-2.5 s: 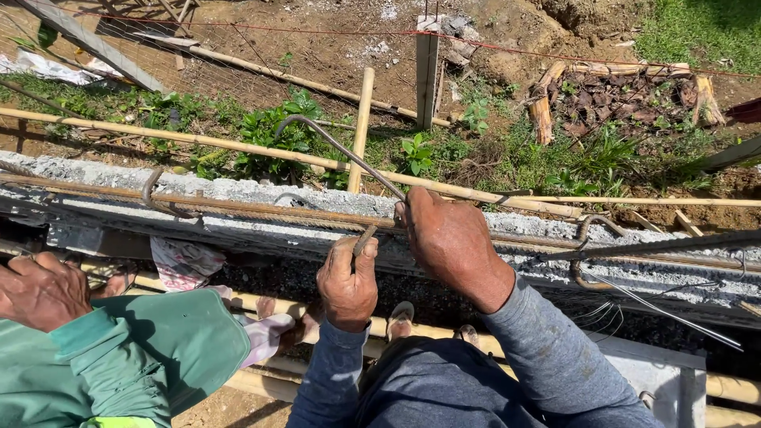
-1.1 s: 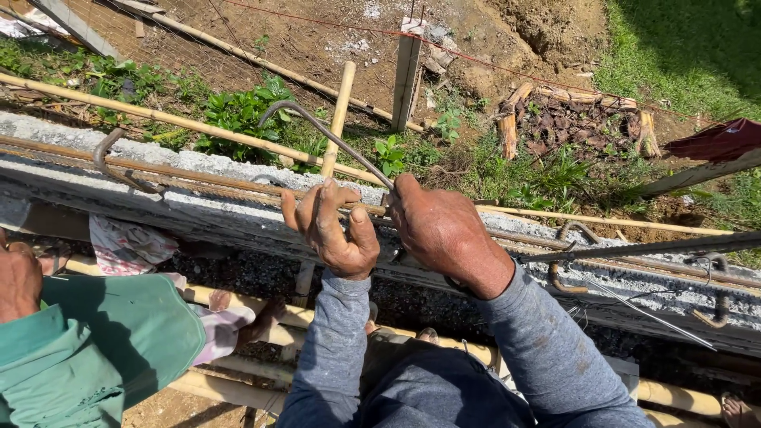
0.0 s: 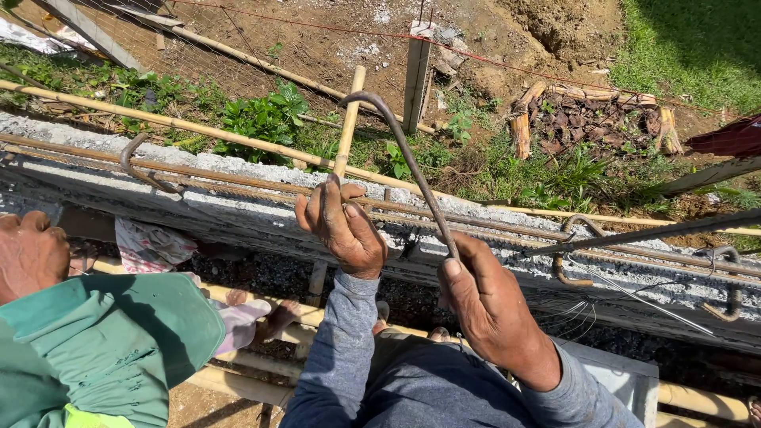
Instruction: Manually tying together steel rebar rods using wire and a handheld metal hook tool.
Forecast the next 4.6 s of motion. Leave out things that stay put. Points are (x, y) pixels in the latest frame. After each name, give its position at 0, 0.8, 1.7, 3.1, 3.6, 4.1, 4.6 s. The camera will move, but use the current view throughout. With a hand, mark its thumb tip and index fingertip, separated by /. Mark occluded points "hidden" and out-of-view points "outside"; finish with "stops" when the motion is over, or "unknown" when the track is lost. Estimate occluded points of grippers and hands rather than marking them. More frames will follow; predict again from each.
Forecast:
metal hook tool: (422, 184) (414, 193) (436, 275) (406, 294) (550, 316) (572, 291) (666, 342)
C-shaped rebar stirrup: (353, 207) (354, 203) (351, 208) (338, 212) stops
left hand: (353, 204)/(337, 174) (348, 188)/(304, 170) (359, 227)/(346, 201) (352, 234)/(340, 210) (359, 221)/(336, 200) (496, 301)/(497, 283) (578, 311)/(584, 291)
right hand: (449, 268)/(437, 241) (434, 264)/(430, 250) (449, 324)/(453, 337) (433, 339)/(440, 336) (573, 331)/(575, 329) (590, 321)/(588, 307) (635, 330)/(622, 327)

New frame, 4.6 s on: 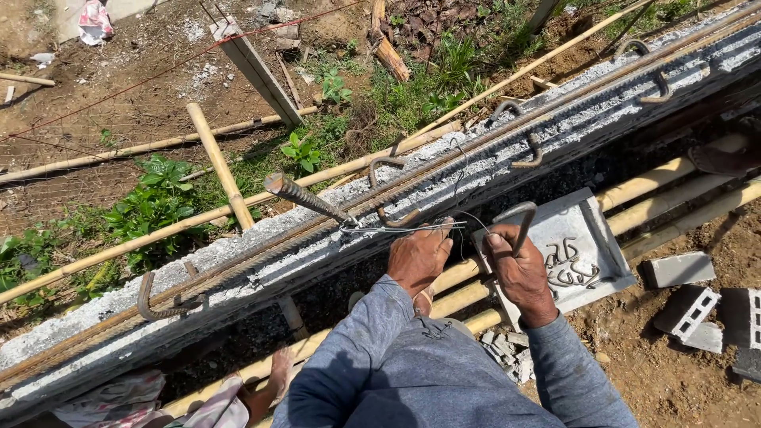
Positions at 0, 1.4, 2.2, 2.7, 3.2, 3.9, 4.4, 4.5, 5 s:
metal hook tool: (521, 234) (519, 252) (506, 292) (557, 330) (483, 294) (485, 302) (419, 287) (416, 252) (394, 240)
folded piece of tie wire: (472, 218) (457, 230) (455, 272) (476, 311) (451, 284) (413, 297) (342, 296) (332, 290) (337, 266)
left hand: (450, 244)/(450, 221) (418, 205)/(429, 221) (425, 242)/(456, 232) (445, 279)/(451, 278) (456, 252)/(456, 246) (372, 271)/(383, 262) (291, 273)/(292, 272) (274, 266)/(274, 264) (255, 280)/(256, 257)
right hand: (493, 239)/(485, 240) (476, 266)/(469, 262) (468, 295)/(455, 293) (513, 349)/(499, 341) (446, 301)/(447, 298) (444, 313)/(438, 314) (380, 311)/(384, 324) (370, 297)/(377, 312) (386, 280)/(388, 292)

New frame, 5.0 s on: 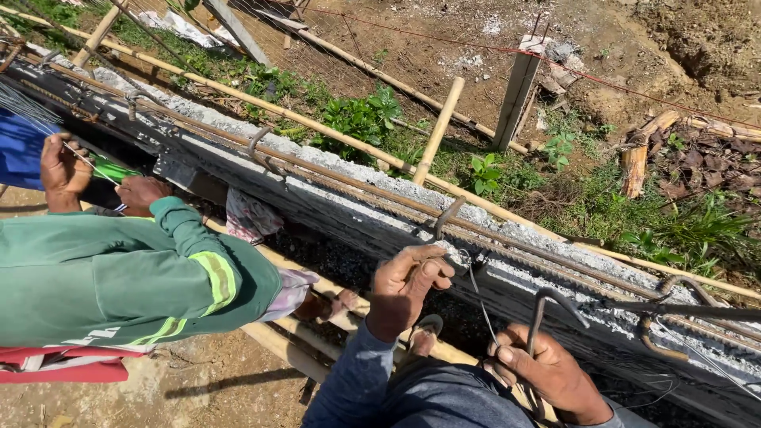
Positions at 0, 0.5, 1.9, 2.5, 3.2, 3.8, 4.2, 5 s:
metal hook tool: (535, 327) (612, 260) (622, 243) (501, 205) (522, 196) (500, 194) (497, 215) (487, 218)
C-shaped rebar stirrup: (442, 224) (451, 241) (439, 240) (379, 214) (383, 213) (416, 198) (474, 220) (458, 217)
folded piece of tie wire: (483, 307) (598, 200) (602, 218) (502, 167) (516, 162) (508, 170) (520, 192) (518, 175)
left hand: (434, 268)/(442, 252) (449, 244)/(425, 219) (479, 252)/(470, 226) (418, 215)/(408, 184) (430, 217)/(421, 186) (425, 213)/(414, 183) (437, 230)/(429, 201) (427, 229)/(421, 201)
right hand: (502, 348)/(493, 357) (567, 270)/(558, 263) (584, 265)/(588, 269) (492, 223)/(497, 239) (505, 220)/(511, 232) (499, 217)/(506, 230) (513, 251)/(524, 248) (506, 251)/(514, 245)

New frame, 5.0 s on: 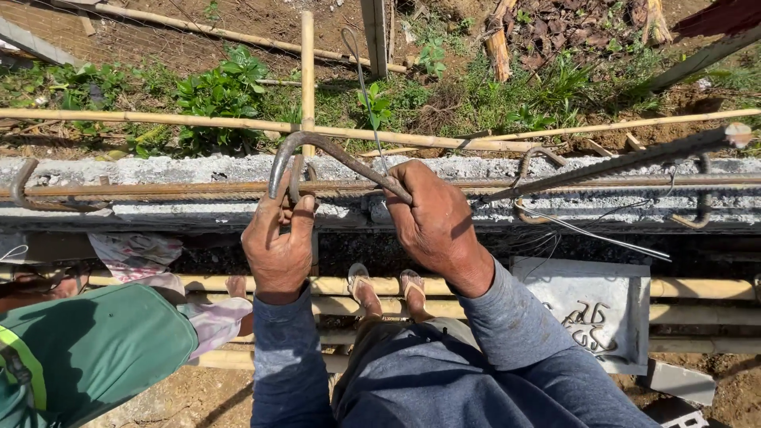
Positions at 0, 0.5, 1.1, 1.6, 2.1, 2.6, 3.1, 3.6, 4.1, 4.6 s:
metal hook tool: (357, 166) (346, 179) (392, 171) (414, 172) (432, 169) (450, 150) (449, 156) (454, 153) (455, 157) (441, 172)
C-shaped rebar stirrup: (295, 188) (282, 194) (318, 191) (327, 195) (329, 195) (337, 189) (339, 184) (340, 182) (343, 181) (334, 193)
folded piece of tie wire: (369, 107) (352, 117) (396, 119) (412, 118) (419, 102) (437, 92) (436, 92) (440, 88) (443, 93) (434, 97)
left hand: (310, 202)/(289, 174) (300, 209)/(275, 183) (328, 210)/(305, 195) (340, 212)/(331, 205) (342, 214)/(337, 207) (345, 207)/(338, 200) (348, 205)/(341, 203) (352, 204)/(343, 206) (356, 203)/(345, 210) (352, 215)/(339, 210)
right hand: (391, 193)/(395, 184) (382, 201)/(384, 192) (405, 193)/(416, 195) (417, 192)/(427, 200) (423, 188)/(435, 197) (439, 177)/(448, 185) (437, 179)/(447, 187) (438, 176)/(449, 188) (439, 179)/(448, 191) (432, 183)/(438, 190)

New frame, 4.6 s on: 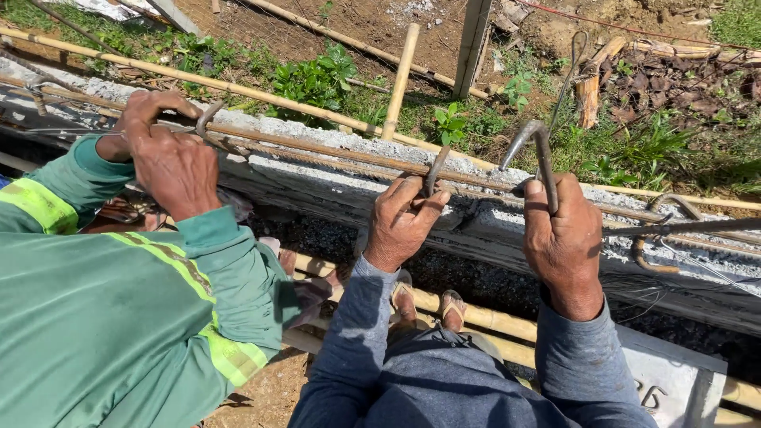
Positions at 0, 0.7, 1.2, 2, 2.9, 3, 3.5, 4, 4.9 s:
metal hook tool: (547, 172) (541, 168) (523, 172) (477, 151) (531, 160) (533, 160) (535, 158) (534, 155) (533, 163)
C-shaped rebar stirrup: (434, 174) (434, 172) (429, 175) (402, 159) (418, 166) (420, 164) (424, 165) (404, 169) (422, 233)
folded piece of tie wire: (561, 101) (558, 106) (544, 116) (506, 102) (547, 99) (550, 97) (554, 96) stops
left hand: (446, 196)/(433, 191) (441, 191)/(432, 187) (434, 192)/(426, 190) (420, 178)/(414, 186) (430, 186)/(421, 189) (432, 185)/(420, 191) (443, 182)/(426, 195) (415, 183)/(415, 180) (385, 228)/(398, 226)
right hand: (537, 181)/(538, 189) (533, 184)/(535, 192) (522, 189)/(527, 197) (502, 178)/(511, 173) (529, 176)/(532, 182) (529, 176)/(532, 182) (531, 176)/(533, 182) stops

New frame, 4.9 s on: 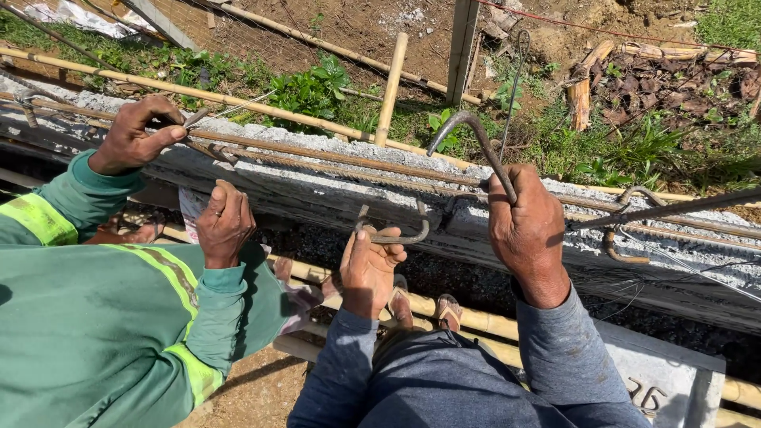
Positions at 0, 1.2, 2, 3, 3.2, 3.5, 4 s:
metal hook tool: (495, 163) (485, 174) (417, 111) (379, 151) (380, 154) (383, 149) (383, 146)
C-shaped rebar stirrup: (398, 238) (432, 194) (439, 189) (435, 197) (439, 200) (444, 197) (444, 196)
folded piece of tie wire: (511, 101) (500, 93) (407, 93) (384, 127) (382, 130) (380, 125) (390, 128)
left hand: (361, 234)/(374, 232) (407, 213)/(424, 214) (412, 211)/(432, 222) (419, 209)/(437, 220) (422, 207)/(435, 213) (426, 203)/(436, 212) (423, 208)/(443, 212)
right hand: (496, 177)/(502, 183) (494, 181)/(498, 178) (445, 148)/(456, 147) (418, 168)/(435, 156) (420, 171)/(440, 162) (427, 171)/(446, 162) (428, 166)/(449, 159)

